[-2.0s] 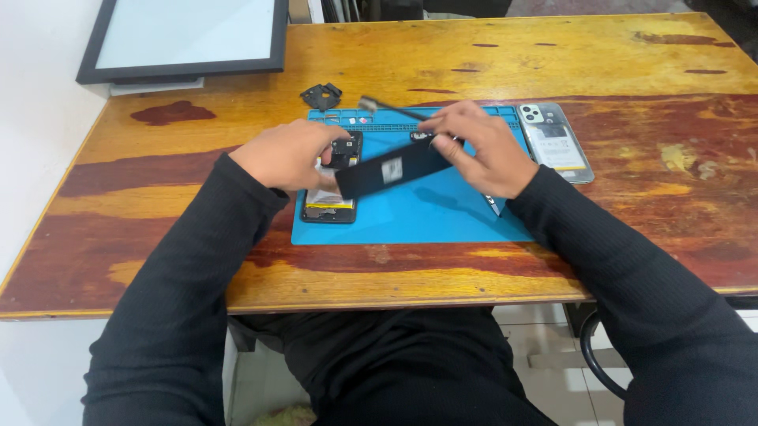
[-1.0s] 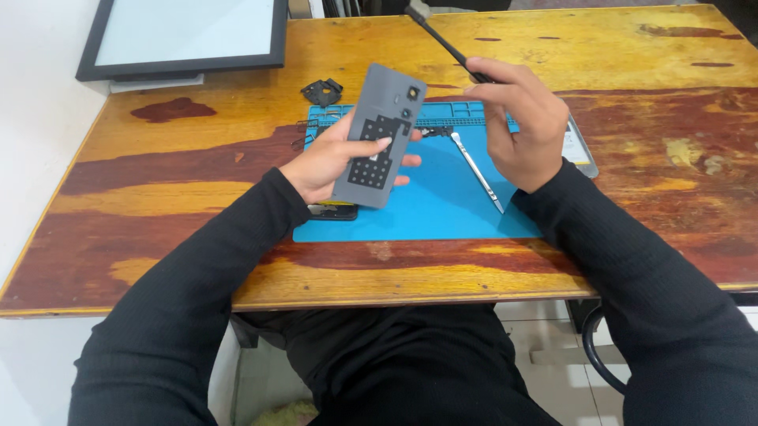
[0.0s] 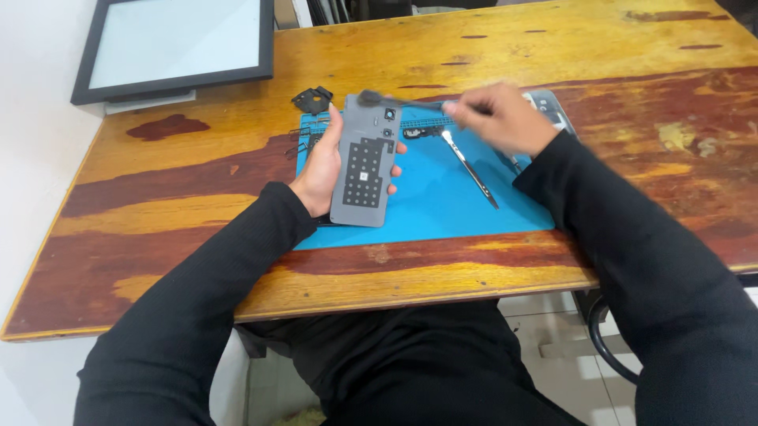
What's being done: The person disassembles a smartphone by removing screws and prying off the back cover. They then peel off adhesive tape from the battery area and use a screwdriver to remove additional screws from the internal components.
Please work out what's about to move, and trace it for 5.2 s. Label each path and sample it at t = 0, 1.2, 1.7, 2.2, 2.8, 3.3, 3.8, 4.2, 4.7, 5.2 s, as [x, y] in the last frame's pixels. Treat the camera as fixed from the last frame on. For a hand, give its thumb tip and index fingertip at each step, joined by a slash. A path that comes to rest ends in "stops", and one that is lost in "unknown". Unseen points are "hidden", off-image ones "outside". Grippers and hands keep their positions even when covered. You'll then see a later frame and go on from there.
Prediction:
grey and black phone back cover: [366, 161] [361, 154] [357, 158] [361, 158] [351, 153] [350, 152] [356, 149] [363, 146] [373, 143] [371, 138]
black toothbrush: [426, 105] [433, 101] [431, 109] [430, 109] [424, 136] [423, 148] [421, 158] [408, 167] [423, 146] [436, 142]
left hand: [332, 102]/[397, 115] [316, 101]/[370, 92] [318, 99]/[371, 90] [324, 102]/[379, 103] [310, 101]/[369, 112] [298, 96]/[371, 107] [315, 95]/[393, 117] [324, 98]/[398, 127] [339, 106]/[399, 119] [338, 98]/[402, 127]
right hand: [447, 112]/[465, 130] [454, 89]/[478, 122] [456, 91]/[471, 119] [457, 78]/[471, 117] [441, 106]/[449, 120] [436, 118]/[445, 132] [430, 127]/[448, 142] [414, 137]/[435, 153] [423, 119]/[442, 141] [444, 106]/[472, 126]

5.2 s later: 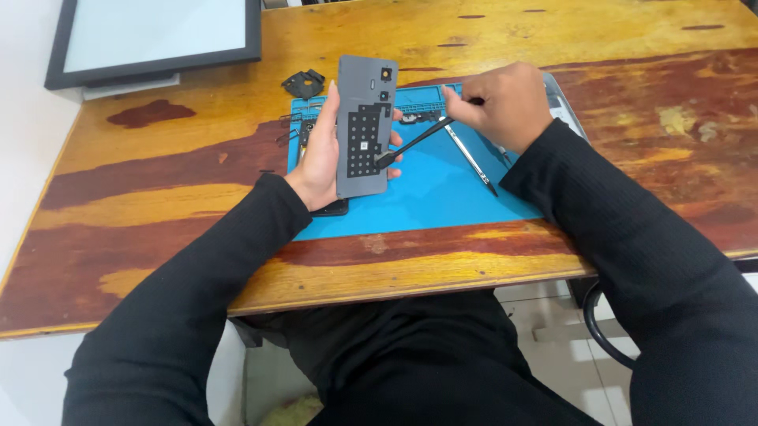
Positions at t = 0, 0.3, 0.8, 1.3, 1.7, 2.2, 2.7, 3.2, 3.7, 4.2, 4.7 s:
grey and black phone back cover: [366, 127] [367, 130] [367, 129] [369, 132] [373, 131] [374, 135] [360, 131] [357, 135] [342, 133] [345, 135] [348, 142]
black toothbrush: [434, 129] [399, 168] [399, 152] [415, 110] [422, 104] [412, 108] [391, 144] [409, 128] [411, 125] [404, 164] [409, 137]
left hand: [330, 85]/[398, 114] [332, 87]/[402, 118] [330, 88]/[403, 117] [331, 91]/[407, 118] [337, 88]/[411, 117] [339, 92]/[411, 126] [282, 85]/[391, 89] [343, 100]/[370, 118] [321, 92]/[350, 123] [323, 94]/[354, 125] [329, 98]/[360, 126]
right hand: [442, 91]/[471, 111] [409, 137]/[434, 147] [413, 115]/[437, 133] [446, 67]/[464, 106] [444, 64]/[466, 98] [444, 64]/[468, 107] [407, 155]/[442, 151] [433, 120]/[461, 131] [431, 119]/[460, 127] [422, 159]/[450, 153] [425, 135]/[452, 136]

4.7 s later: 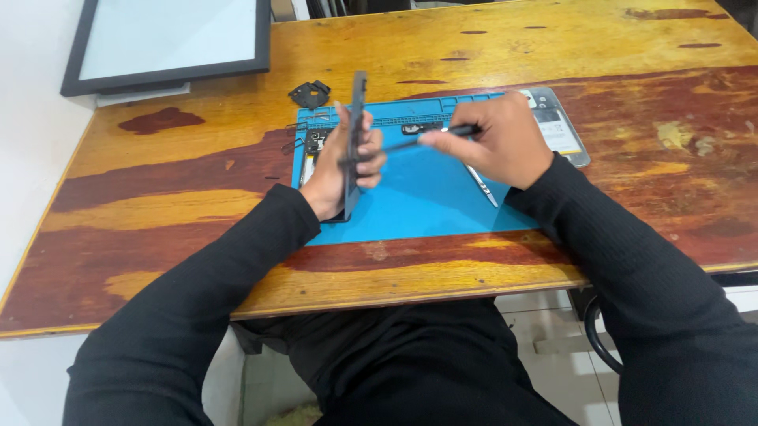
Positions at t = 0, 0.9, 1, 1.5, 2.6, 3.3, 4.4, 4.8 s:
grey and black phone back cover: [354, 147] [370, 150] [371, 150] [375, 146] [343, 150] [336, 151] [325, 149] [305, 139]
black toothbrush: [415, 143] [430, 94] [432, 91] [435, 91] [414, 141] [401, 143] [379, 207] [382, 202]
left hand: [337, 104]/[367, 131] [356, 124]/[401, 127] [387, 159]/[404, 118] [396, 141]/[405, 108] [326, 92]/[349, 139] [321, 92]/[343, 143] [348, 115]/[337, 145] [332, 107]/[322, 131]
right hand: [430, 142]/[456, 144] [454, 93]/[482, 121] [455, 92]/[483, 128] [458, 91]/[484, 125] [437, 136]/[459, 146] [419, 145]/[460, 148] [400, 215]/[432, 192] [401, 209]/[442, 186]

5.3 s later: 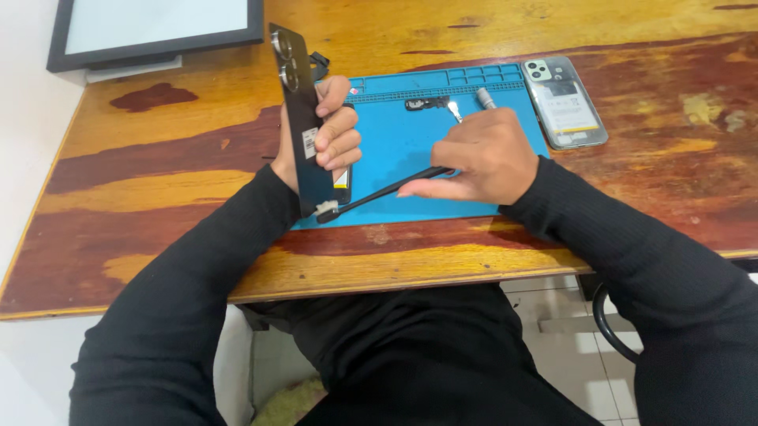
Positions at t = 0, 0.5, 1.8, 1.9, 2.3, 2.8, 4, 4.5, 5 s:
grey and black phone back cover: [301, 121] [312, 129] [282, 85] [306, 101] [392, 151] [490, 58] [462, 81] stops
black toothbrush: [384, 192] [387, 152] [412, 169] [413, 174] [414, 179] [414, 179] [414, 179] [408, 183] [560, 57]
opened black smartphone with exposed battery: [329, 157] [329, 157] [329, 157] [329, 157] [329, 157] [329, 157] [323, 158] [325, 161] [357, 170]
left hand: [330, 82]/[318, 114] [317, 73]/[329, 119] [271, 18]/[254, 66] [291, 45]/[288, 54] [368, 106]/[355, 85] [351, 130]/[321, 111] [332, 227]/[333, 114] [335, 227]/[335, 117] [369, 232]/[369, 124]
right hand: [409, 196]/[456, 170] [409, 159]/[452, 149] [433, 168]/[457, 171] [437, 180]/[470, 178] [431, 150]/[440, 154] [498, 53]/[527, 26] [458, 100]/[461, 91] [423, 192]/[432, 180] [559, 59]/[580, 51]

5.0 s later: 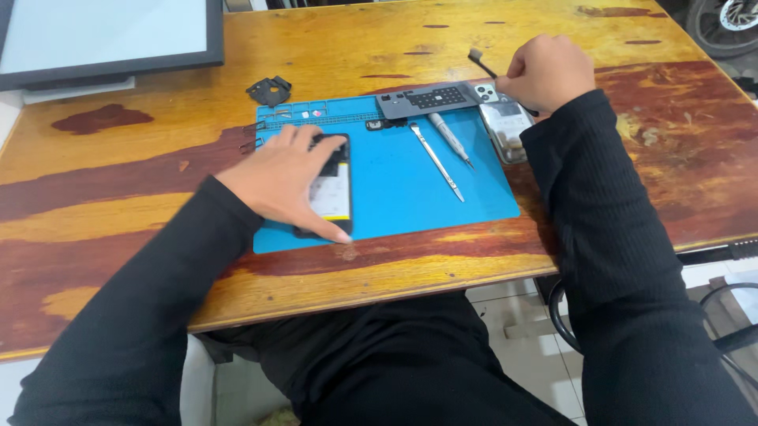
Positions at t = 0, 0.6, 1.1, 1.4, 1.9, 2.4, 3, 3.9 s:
black toothbrush: [502, 83] [457, 94] stops
opened black smartphone with exposed battery: [323, 186] [348, 208] stops
silver precision screwdriver: [451, 140] [451, 140] [437, 138] [413, 117] [388, 141] [386, 146] [390, 147] [381, 152]
left hand: [339, 244]/[335, 141] [314, 237]/[289, 174] [353, 240]/[330, 167] [361, 242]/[331, 166] [375, 236]/[385, 182] [372, 237]/[383, 181] [372, 236]/[381, 181] [370, 240]/[376, 176]
right hand: [500, 85]/[517, 79] [455, 116]/[478, 112] [437, 141]/[441, 125] [414, 126]/[422, 96] [398, 155]/[387, 109] [394, 159]/[383, 117] [382, 160]/[400, 121] [378, 164]/[376, 129]

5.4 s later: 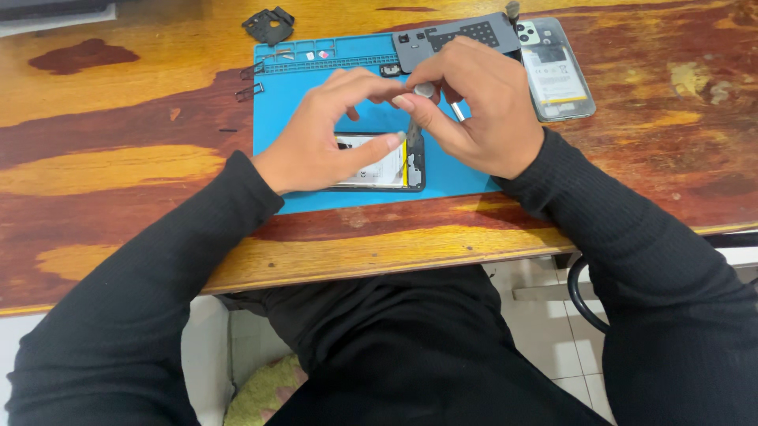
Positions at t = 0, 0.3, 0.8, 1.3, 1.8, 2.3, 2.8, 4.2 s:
silver precision screwdriver: [418, 112] [420, 113] [430, 111] [434, 109] [431, 112] [429, 117] [430, 115] [423, 124]
left hand: [389, 146]/[399, 98] [384, 150]/[388, 116] [388, 200]/[405, 145] [390, 198]/[413, 152] [389, 197]/[412, 151] [391, 196]/[411, 149] [389, 197]/[409, 145] [406, 151]/[403, 121]
right hand: [403, 100]/[420, 84] [407, 96]/[429, 85] [421, 78]/[439, 78] [429, 71]/[446, 76] [420, 77]/[446, 78] [413, 82]/[446, 90] [414, 81]/[445, 85] [406, 100]/[428, 87]

